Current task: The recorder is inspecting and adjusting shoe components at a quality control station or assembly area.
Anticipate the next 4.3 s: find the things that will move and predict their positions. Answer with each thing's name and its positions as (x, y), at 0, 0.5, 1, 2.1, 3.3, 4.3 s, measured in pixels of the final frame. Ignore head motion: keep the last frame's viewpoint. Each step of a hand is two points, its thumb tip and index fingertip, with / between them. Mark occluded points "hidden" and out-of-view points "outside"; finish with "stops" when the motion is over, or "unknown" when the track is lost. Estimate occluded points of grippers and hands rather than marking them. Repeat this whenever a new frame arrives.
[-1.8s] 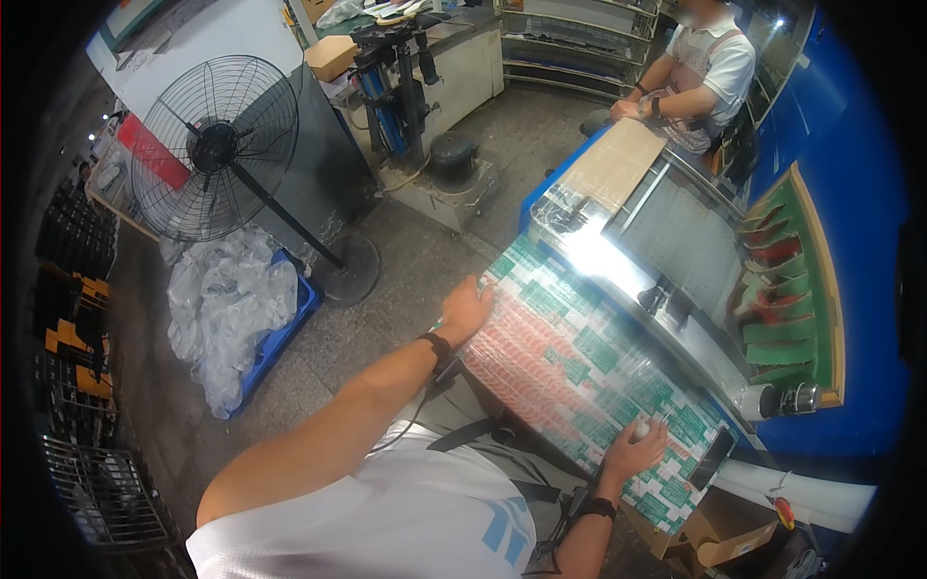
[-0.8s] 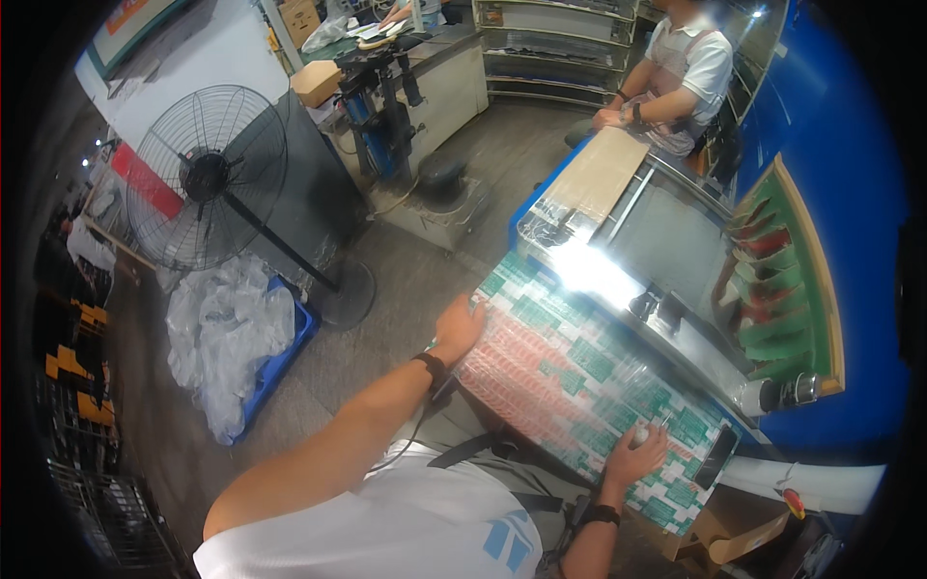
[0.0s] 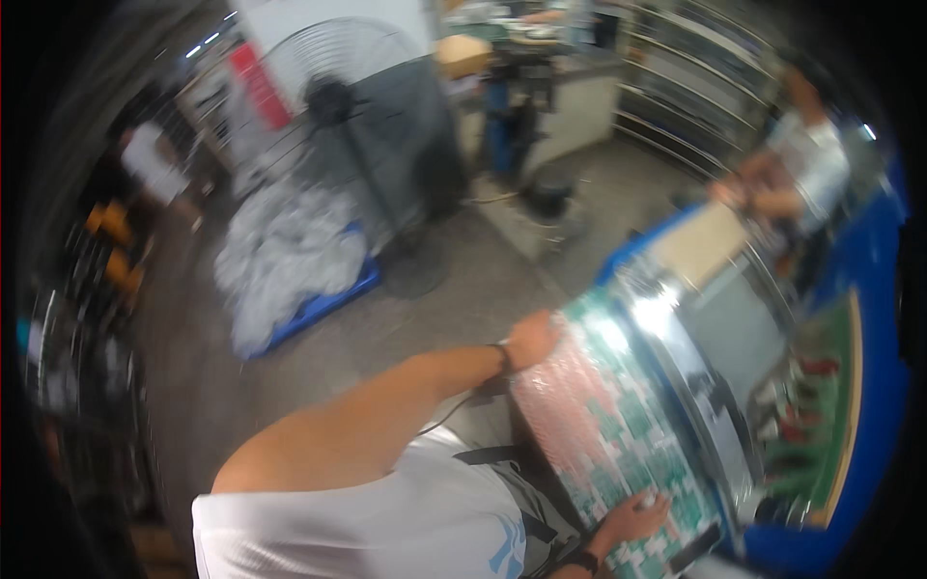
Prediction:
brown lace-up shoe on a green last: hidden hidden (771, 377) (777, 354) (602, 437) (596, 434)
left hand: (559, 329)/(547, 318) (559, 334)/(548, 324) (549, 323)/(540, 312) (568, 324)/(559, 305) (566, 435)/(580, 418) (599, 415)/(611, 408)
right hand: (645, 493)/(661, 495) (651, 493)/(660, 494) (638, 492)/(658, 495) (778, 357)/(778, 359) (587, 464)/(608, 453) (594, 457)/(595, 451)

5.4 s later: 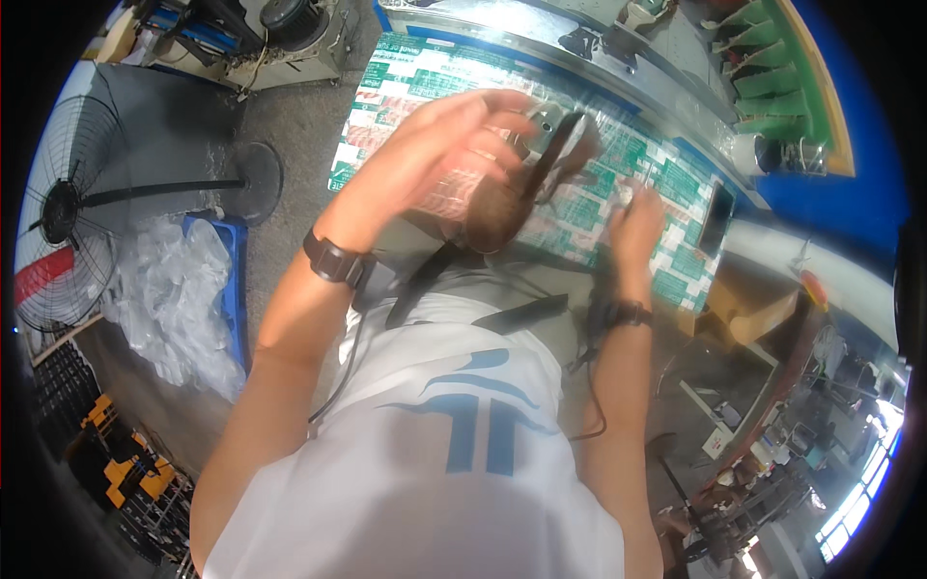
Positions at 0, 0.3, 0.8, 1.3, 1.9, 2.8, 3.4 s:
metal awl with white handle: (624, 197) (621, 233) (532, 255) (646, 224) (523, 243) (507, 228) (544, 247)
left hand: (501, 141)/(514, 146) (495, 179)/(507, 162) (510, 168)/(510, 165) (485, 89)/(494, 87) (545, 129)/(563, 97) (538, 138)/(558, 102) (543, 142)/(553, 98)
right hand: (621, 213)/(626, 183) (601, 234)/(608, 219) (509, 260)/(514, 243) (670, 210)/(667, 201) (502, 258)/(524, 205) (477, 243)/(493, 193) (509, 254)/(538, 209)

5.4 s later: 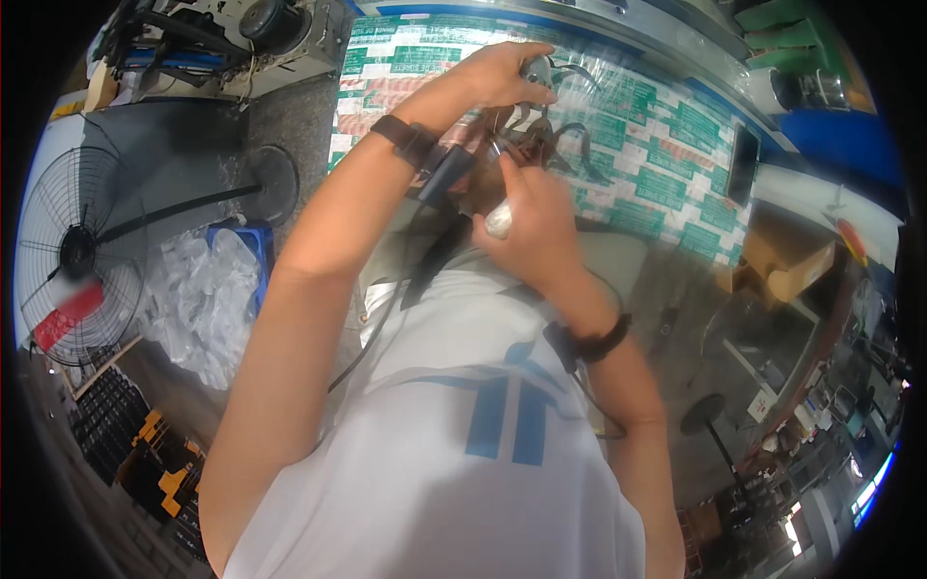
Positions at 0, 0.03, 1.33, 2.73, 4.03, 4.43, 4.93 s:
brown lace-up shoe on a green last: (514, 139) (514, 139) outside outside stops
metal awl with white handle: (501, 211) (501, 211) (637, 170) stops
left hand: (550, 97)/(547, 47) (550, 98)/(548, 48) outside outside unknown
right hand: (481, 219)/(505, 156) (481, 218)/(506, 155) (626, 165)/(649, 147) stops

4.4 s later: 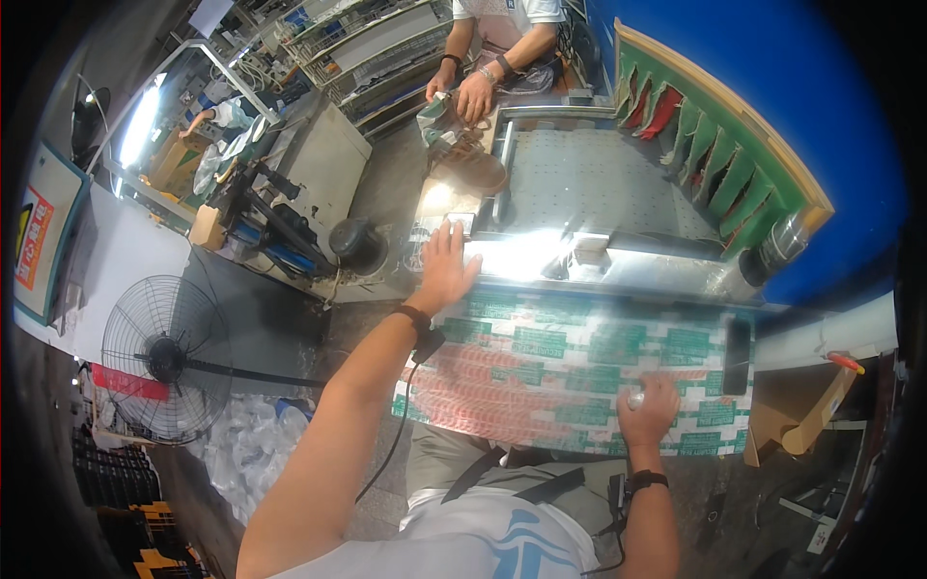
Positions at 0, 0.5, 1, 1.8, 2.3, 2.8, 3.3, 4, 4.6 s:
brown lace-up shoe on a green last: (443, 119) (443, 119) (486, 122) (499, 371) (519, 372) stops
metal awl with white handle: (636, 397) (635, 397) (633, 394) (637, 390) (649, 398) (649, 398) (652, 392) (655, 384) (519, 414)
left hand: (478, 259)/(456, 224) (436, 229)/(413, 212) (502, 149)/(467, 128) (463, 373)/(477, 336) (512, 371)/(495, 337) (495, 387)/(490, 379) (425, 319)/(434, 296) (435, 198)/(448, 197) (509, 326)/(505, 300)
right hand: (630, 394)/(644, 379) (628, 392)/(643, 379) (626, 391)/(642, 378) (629, 387)/(648, 369) (518, 422)/(554, 384) (527, 397)/(541, 379) (559, 361)/(552, 356) (644, 407)/(644, 372) (519, 427)/(514, 393)

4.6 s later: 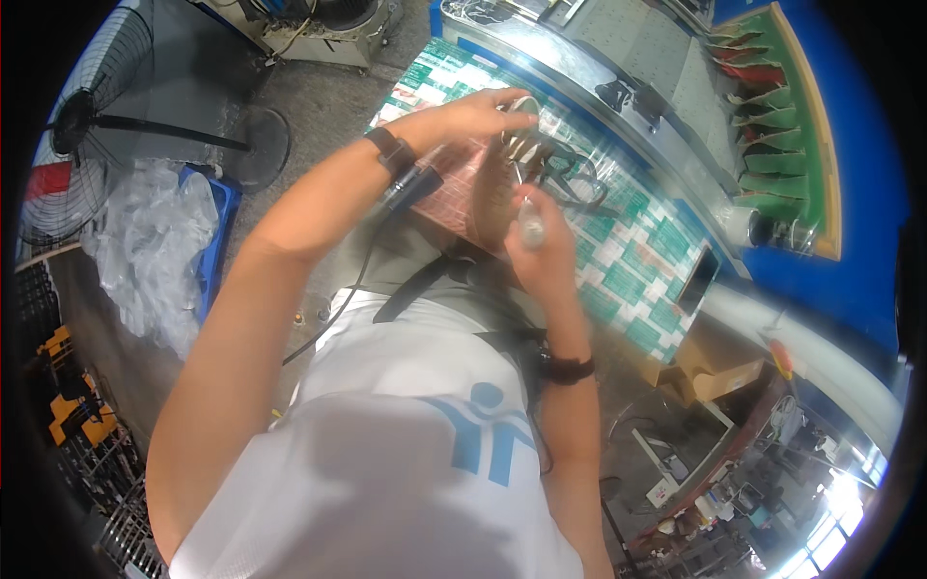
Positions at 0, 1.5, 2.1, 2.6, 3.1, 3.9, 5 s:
metal awl with white handle: (529, 219) (536, 231) (535, 308) (535, 231) (525, 252) (513, 237) (618, 258)
left hand: (530, 122)/(527, 97) (536, 132)/(528, 102) (541, 131)/(529, 100) (540, 130)/(529, 101) (540, 132)/(531, 102) (541, 132)/(531, 99) (518, 172)/(496, 116)
right hand: (511, 234)/(522, 193) (509, 230)/(544, 193) (508, 310)/(547, 255) (510, 232)/(545, 194) (493, 256)/(539, 205) (485, 239)/(517, 199) (604, 248)/(649, 241)

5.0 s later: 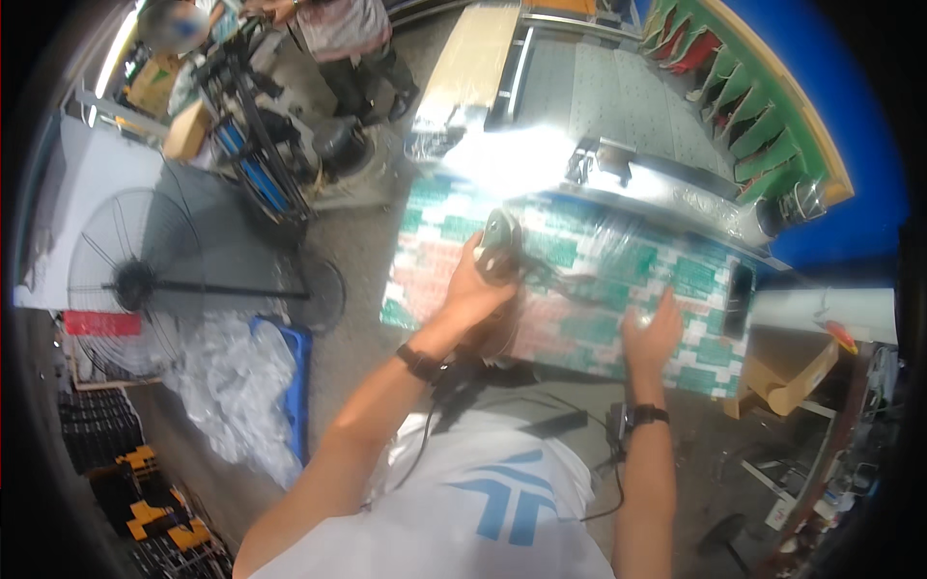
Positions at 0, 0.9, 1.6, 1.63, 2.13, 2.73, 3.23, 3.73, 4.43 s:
brown lace-up shoe on a green last: (497, 278) (480, 64) (467, 77) (467, 77) (467, 77) (467, 77) (467, 77) hidden hidden
left hand: (518, 280)/(487, 234) (464, 98)/(464, 49) (407, 222)/(405, 237) stops

